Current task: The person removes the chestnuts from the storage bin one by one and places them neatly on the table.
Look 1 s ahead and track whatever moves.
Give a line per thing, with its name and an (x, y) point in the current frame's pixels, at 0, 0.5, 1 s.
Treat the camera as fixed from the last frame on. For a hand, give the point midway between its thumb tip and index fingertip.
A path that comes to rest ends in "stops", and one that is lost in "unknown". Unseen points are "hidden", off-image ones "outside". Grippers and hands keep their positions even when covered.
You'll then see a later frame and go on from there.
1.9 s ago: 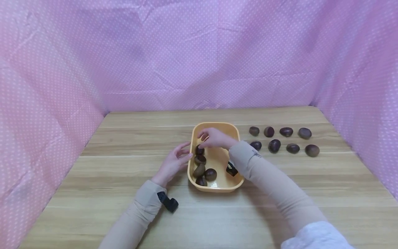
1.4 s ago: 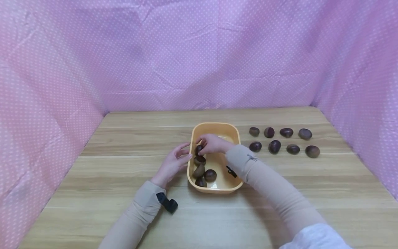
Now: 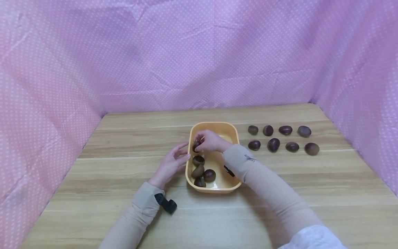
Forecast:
dark brown chestnut: (196, 146) (199, 136) (210, 141)
right hand: (193, 148) (196, 136) (208, 141)

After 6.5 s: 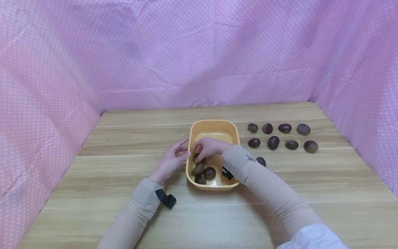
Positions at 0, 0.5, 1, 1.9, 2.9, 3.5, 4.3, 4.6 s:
brown chestnut with a tan patch: (198, 158) (197, 158) (199, 145) (225, 144) (274, 157) (278, 163) stops
right hand: (193, 160) (193, 162) (194, 148) (221, 146) (271, 158) (274, 166) (278, 163) (280, 159)

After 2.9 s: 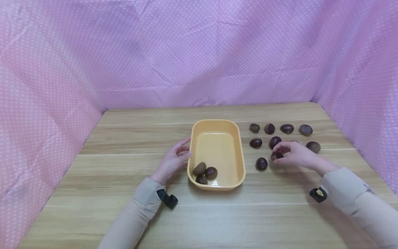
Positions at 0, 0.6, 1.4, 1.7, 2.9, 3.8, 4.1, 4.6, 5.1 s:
brown chestnut with a tan patch: (277, 157) (281, 164) stops
right hand: (273, 158) (277, 166) (280, 164) (282, 159) (232, 156) (198, 150) (197, 157) (195, 168) (196, 175)

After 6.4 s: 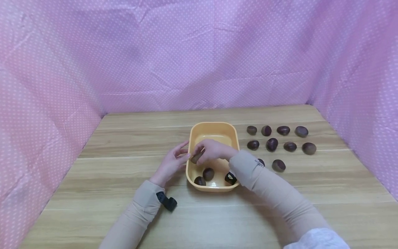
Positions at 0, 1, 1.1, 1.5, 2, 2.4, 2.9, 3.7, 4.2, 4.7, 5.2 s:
large brown chestnut: (197, 156) (204, 146) (207, 148) (222, 156) (234, 158) (252, 160) (285, 161) (297, 163) stops
right hand: (193, 162) (201, 150) (204, 152) (219, 160) (231, 161) (249, 162) (283, 162) (295, 166) (298, 163) (302, 151) (279, 158)

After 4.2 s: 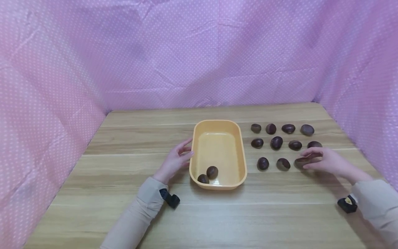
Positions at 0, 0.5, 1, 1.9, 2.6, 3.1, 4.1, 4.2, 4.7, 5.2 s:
round dark brown chestnut: (212, 172) (212, 172) (212, 172) (212, 172) (212, 172) (212, 172) (211, 173) (210, 173) (206, 160) (204, 145)
right hand: (303, 163) (307, 151) (284, 157) (236, 153) (206, 142) (201, 158) (210, 179) (210, 179) (204, 166) (199, 147)

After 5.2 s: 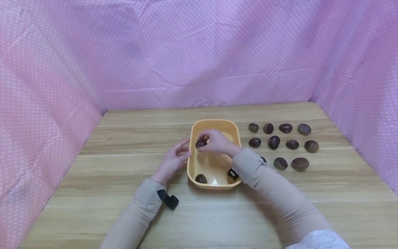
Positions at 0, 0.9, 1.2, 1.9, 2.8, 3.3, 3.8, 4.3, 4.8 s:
round dark brown chestnut: (201, 145) (211, 146) (227, 152) (263, 156) (321, 162) stops
right hand: (196, 147) (207, 148) (223, 154) (260, 156) (319, 163) (317, 162) (320, 151) (287, 155) (255, 156)

